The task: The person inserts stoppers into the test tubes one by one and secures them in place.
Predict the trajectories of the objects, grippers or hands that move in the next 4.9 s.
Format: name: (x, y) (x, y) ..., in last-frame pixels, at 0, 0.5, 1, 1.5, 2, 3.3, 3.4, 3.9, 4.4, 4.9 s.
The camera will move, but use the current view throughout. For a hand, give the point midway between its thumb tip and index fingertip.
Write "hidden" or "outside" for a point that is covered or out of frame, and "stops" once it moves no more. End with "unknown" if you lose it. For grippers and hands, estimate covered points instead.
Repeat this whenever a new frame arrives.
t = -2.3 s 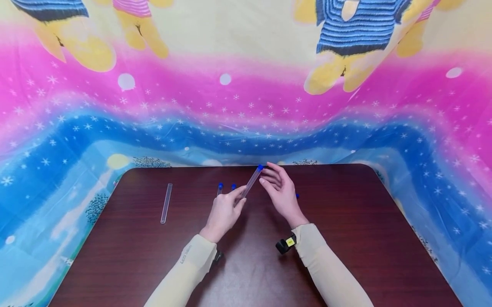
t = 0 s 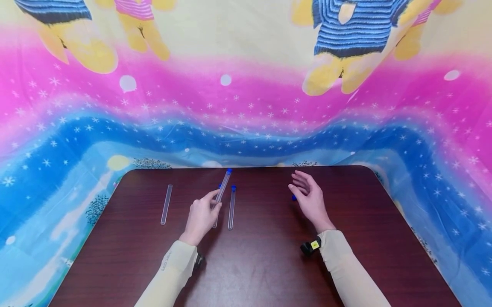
clear test tube with blue stopper: (221, 190) (217, 192) (211, 193) (207, 196) (206, 200) (205, 205) stops
left hand: (222, 196) (218, 198) (213, 199) (208, 201) (207, 204) (206, 206) (206, 206) (202, 201) (190, 197) (178, 197)
right hand: (296, 178) (297, 181) (300, 183) (302, 185) (302, 187) (296, 195) (295, 196) (294, 197) stops

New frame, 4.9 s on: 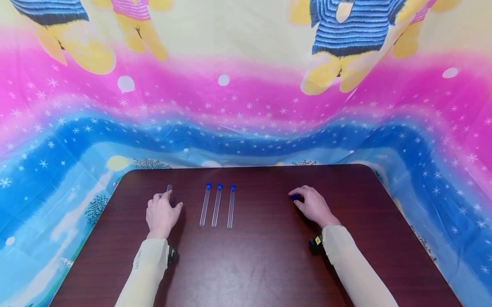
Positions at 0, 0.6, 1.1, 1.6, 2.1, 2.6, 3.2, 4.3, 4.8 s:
clear test tube: (169, 189) (169, 189) (165, 203) (165, 200) (170, 193) (177, 190) (184, 189) (201, 193) (205, 193)
small blue stopper: (294, 197) (296, 198) (297, 200) hidden hidden hidden (295, 185) (294, 180) (293, 181)
left hand: (177, 197) (171, 201) (167, 203) (165, 203) (171, 195) (178, 192) (188, 190) (206, 193) (209, 195)
right hand: (294, 199) (296, 201) (298, 202) (297, 201) (296, 195) (297, 190) (298, 187) stops

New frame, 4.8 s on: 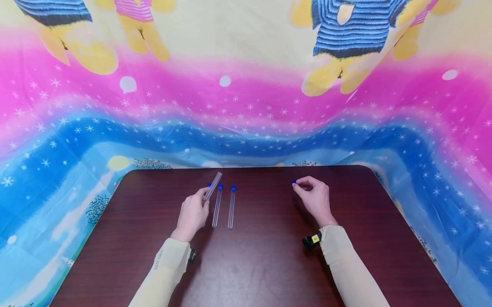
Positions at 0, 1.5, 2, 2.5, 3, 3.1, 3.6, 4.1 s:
clear test tube: (209, 191) (221, 195) (226, 193) (229, 188) (234, 188) (235, 188) (240, 191) (243, 191)
small blue stopper: (294, 182) (289, 181) (285, 177) (280, 173) (277, 173) (277, 173) (273, 173) (270, 174)
left hand: (210, 195) (222, 198) (227, 195) (230, 191) (234, 191) (235, 192) (240, 193) (242, 194)
right hand: (297, 184) (292, 182) (288, 178) (283, 174) (280, 174) (279, 174) (277, 174) (275, 175)

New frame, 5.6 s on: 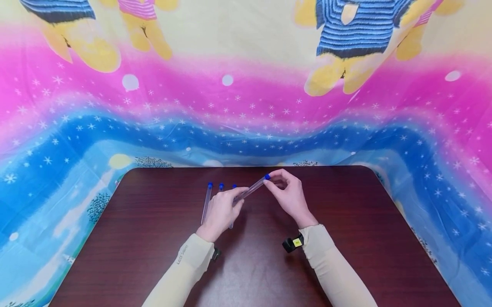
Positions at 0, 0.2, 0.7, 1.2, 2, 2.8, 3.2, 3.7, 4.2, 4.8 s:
clear test tube: (250, 191) (250, 191) (253, 192) (255, 191) (254, 190) (255, 190) (253, 188) (247, 180) (232, 181) (198, 185)
small blue stopper: (268, 177) (268, 177) (270, 174) (270, 173) (270, 173) (270, 174) (268, 173) (259, 163) (242, 162) (204, 166)
left hand: (248, 194) (250, 194) (254, 196) (254, 196) (254, 196) (255, 195) (253, 194) (247, 188) (231, 188) (201, 193)

